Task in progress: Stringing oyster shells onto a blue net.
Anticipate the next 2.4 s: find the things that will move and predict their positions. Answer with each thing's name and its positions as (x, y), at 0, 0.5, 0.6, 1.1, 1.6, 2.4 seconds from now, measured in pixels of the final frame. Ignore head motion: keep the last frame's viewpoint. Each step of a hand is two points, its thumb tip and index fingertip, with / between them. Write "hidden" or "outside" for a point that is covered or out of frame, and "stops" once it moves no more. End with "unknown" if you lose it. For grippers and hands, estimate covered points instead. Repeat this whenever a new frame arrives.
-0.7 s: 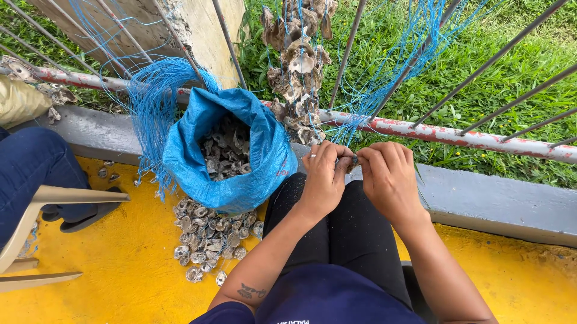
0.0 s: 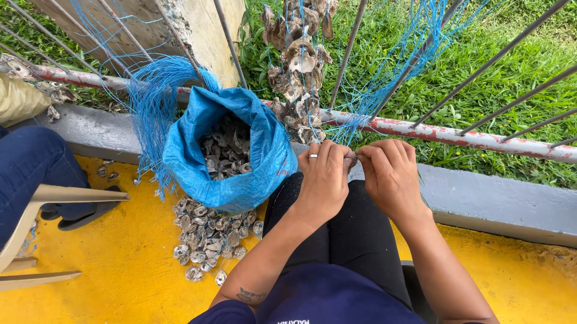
small bunch of oyster shells: (349, 162) (344, 182) (344, 180) (346, 177) (346, 166) (350, 164)
right hand: (361, 155)/(362, 149) (367, 162)/(369, 157) (364, 166)/(365, 161) (365, 165)/(364, 159) (359, 167)/(358, 160) (363, 161)/(364, 157)

